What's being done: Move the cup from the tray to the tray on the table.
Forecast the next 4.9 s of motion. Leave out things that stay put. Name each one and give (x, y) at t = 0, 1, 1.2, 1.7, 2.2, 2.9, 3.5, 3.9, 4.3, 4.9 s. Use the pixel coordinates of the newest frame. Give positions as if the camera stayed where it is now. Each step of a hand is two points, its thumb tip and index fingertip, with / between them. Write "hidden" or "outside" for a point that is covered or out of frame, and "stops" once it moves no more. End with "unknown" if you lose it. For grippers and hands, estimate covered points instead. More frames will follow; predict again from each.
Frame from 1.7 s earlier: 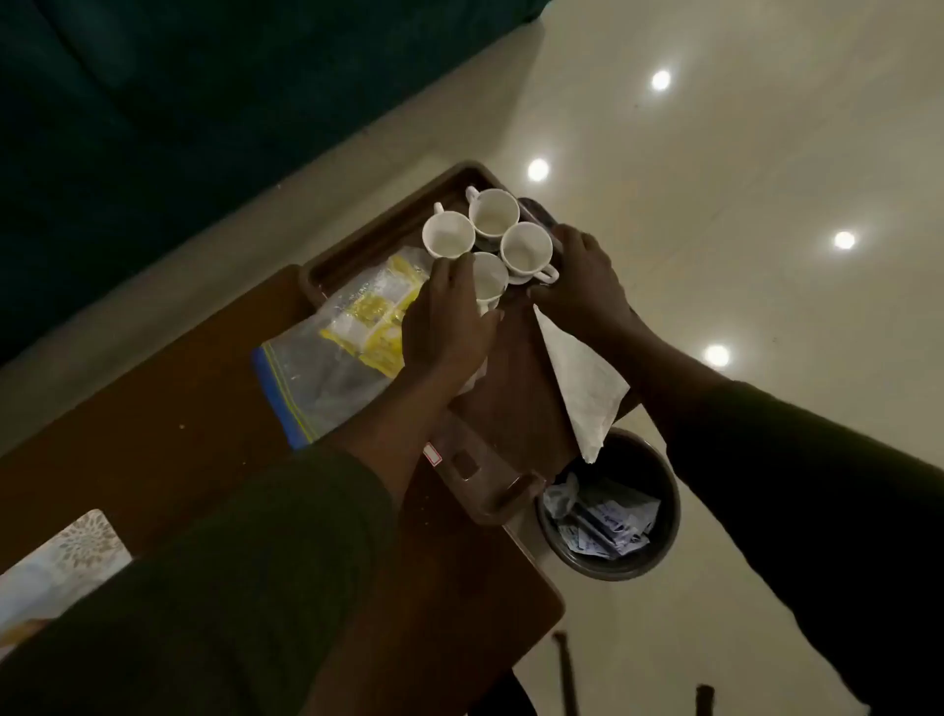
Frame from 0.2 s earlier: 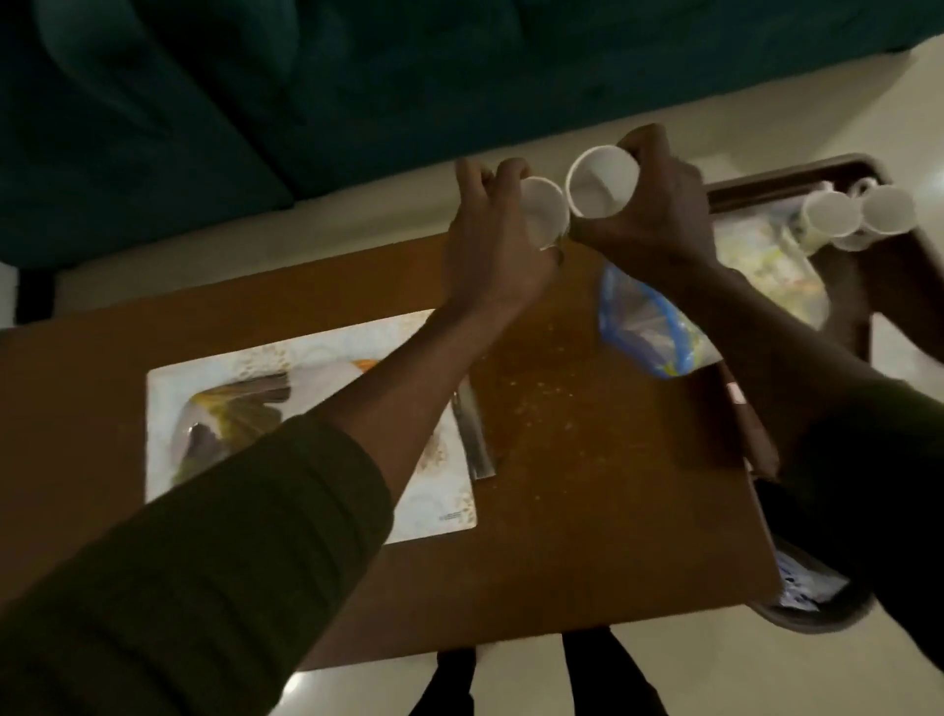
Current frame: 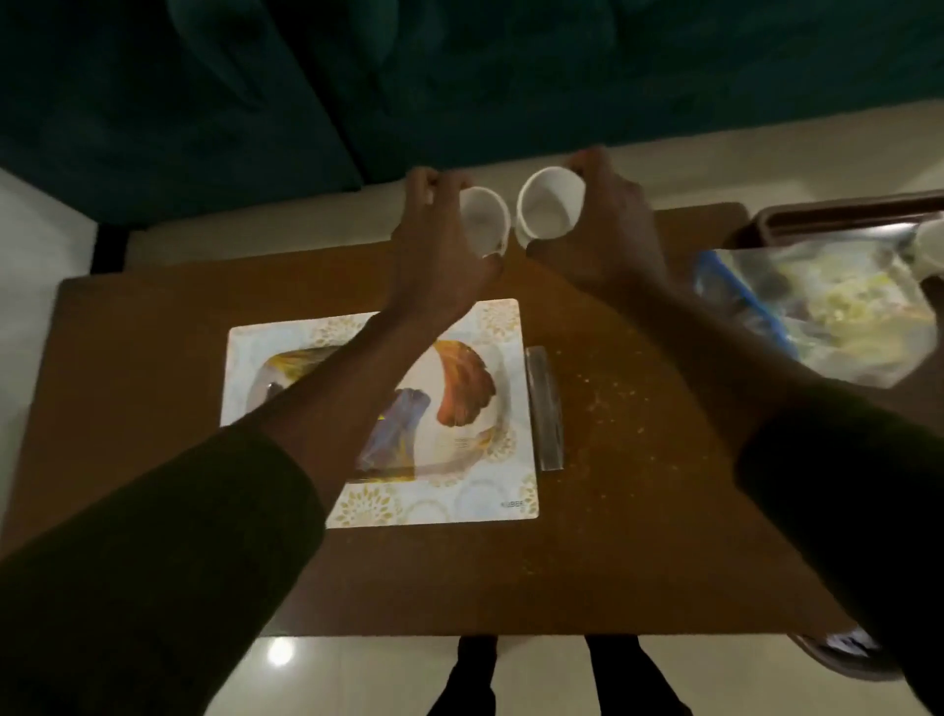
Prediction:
white cup: (482, 221) (339, 398) (352, 403) (322, 392) (340, 383) (340, 367) stops
white cup: (550, 204) (393, 389) (396, 394) (411, 377) (392, 388) (383, 367) stops
left hand: (509, 252)/(468, 186) (313, 418)/(342, 369) (321, 423)/(366, 381) (338, 421)/(309, 368) (353, 400)/(330, 361) (356, 384)/(331, 343) (364, 298)/(332, 254) (590, 274)/(562, 216) (864, 263)/(850, 198) outside
right hand: (518, 240)/(566, 175) (395, 394)/(385, 345) (415, 412)/(372, 379) (390, 406)/(415, 356) (371, 408)/(398, 358) (364, 393)/(387, 342) (402, 271)/(446, 247) (614, 253)/(632, 227) (911, 260)/(916, 240) outside

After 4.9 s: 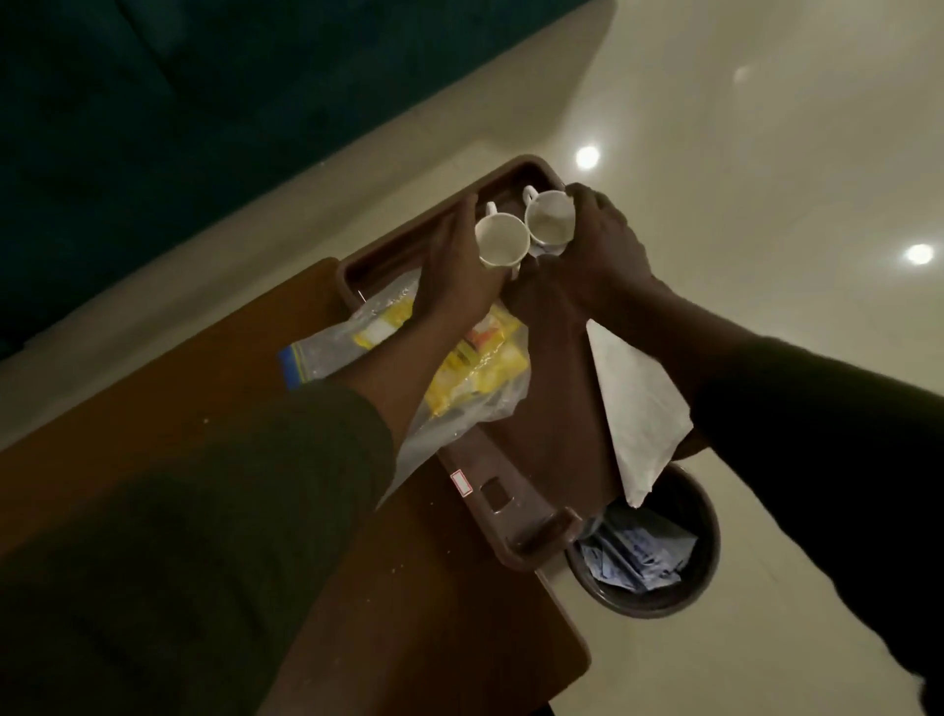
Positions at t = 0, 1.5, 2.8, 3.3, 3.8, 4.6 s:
white cup: (501, 241) outside outside outside outside outside
white cup: (550, 219) outside outside outside outside outside
left hand: (521, 265)/(473, 202) outside outside outside outside outside
right hand: (533, 256)/(561, 210) outside outside outside outside outside

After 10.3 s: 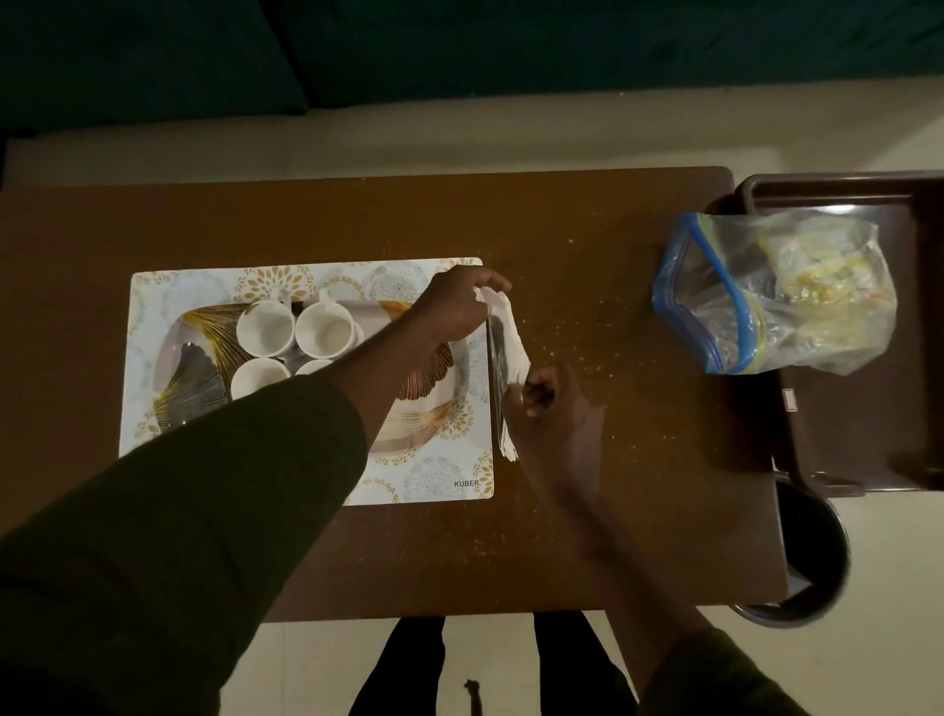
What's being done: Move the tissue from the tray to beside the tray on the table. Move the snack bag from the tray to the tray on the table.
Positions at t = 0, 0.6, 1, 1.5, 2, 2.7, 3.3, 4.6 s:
folded white tissues: (510, 366) (600, 363) stops
clear zip bag with blue seal: (776, 292) (776, 292) (776, 292) (777, 290) (869, 245) (742, 316) (771, 336) (671, 185)
yellow snack packet: (822, 269) (822, 269) (822, 269) (822, 269) (857, 290) (725, 354) (690, 369) outside
left hand: (484, 306)/(508, 286) (502, 271)/(526, 257) (635, 258)/(644, 241) (703, 319)/(696, 307) (890, 235)/(845, 178) (739, 330)/(798, 252) (770, 355)/(810, 242) (686, 207)/(661, 101)
right hand: (514, 385)/(527, 387) (574, 333)/(585, 350) (757, 266)/(753, 264) (752, 309)/(772, 274) outside (897, 338)/outside (688, 332)/(715, 313) outside

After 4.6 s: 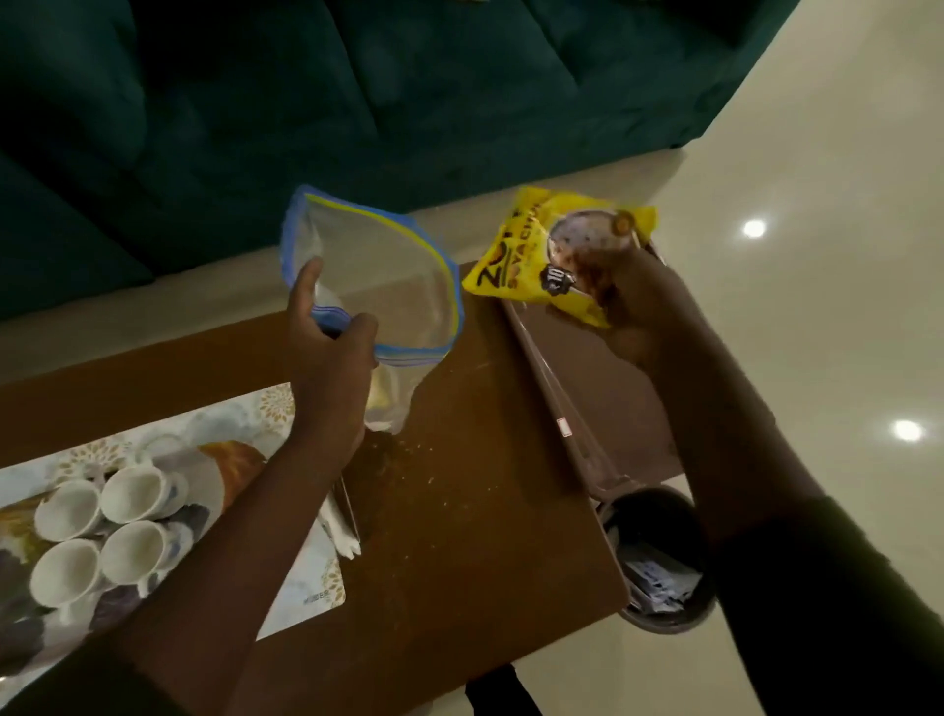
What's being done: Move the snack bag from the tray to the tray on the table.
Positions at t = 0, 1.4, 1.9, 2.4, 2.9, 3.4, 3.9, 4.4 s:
clear zip bag with blue seal: (376, 303) (427, 321) (471, 364) (470, 387) (469, 390) (489, 390) (470, 359) (470, 348)
yellow snack packet: (561, 254) (613, 413) stops
yellow snack packet: (381, 390) (428, 381) (438, 428) (452, 408) (463, 407) (487, 359) (606, 319) (686, 375)
left hand: (363, 323)/(320, 260) (412, 347)/(394, 259) (445, 408)/(423, 299) (440, 421)/(426, 316) (435, 411)/(412, 322) (471, 390)/(428, 313) (446, 388)/(409, 305) (463, 383)/(437, 302)
right hand: (571, 250)/(553, 228) (563, 250)/(551, 247) unknown

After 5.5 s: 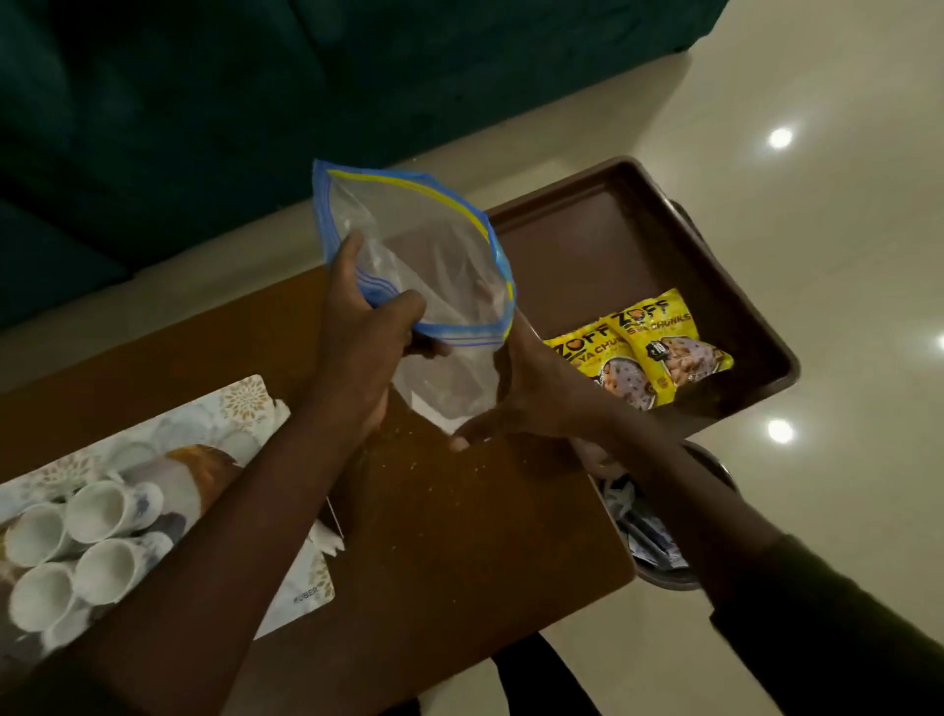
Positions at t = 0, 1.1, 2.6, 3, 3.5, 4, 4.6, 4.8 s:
clear zip bag with blue seal: (425, 288) (433, 431) (464, 450) (448, 444) (447, 423) (513, 435) (713, 532) (762, 561)
left hand: (410, 305)/(361, 230) (372, 437)/(375, 398) (442, 451)/(416, 408) (456, 424)/(459, 407) (470, 417)/(472, 416) (500, 425)/(503, 392) (625, 523)/(614, 498) (643, 510)/(637, 499)
right hand: (451, 442)/(459, 294) (521, 376)/(541, 345) (519, 404)/(509, 385) (476, 430)/(463, 408) (440, 452)/(464, 387) (506, 447)/(526, 403) (734, 552)/(750, 519) (770, 585)/(801, 569)

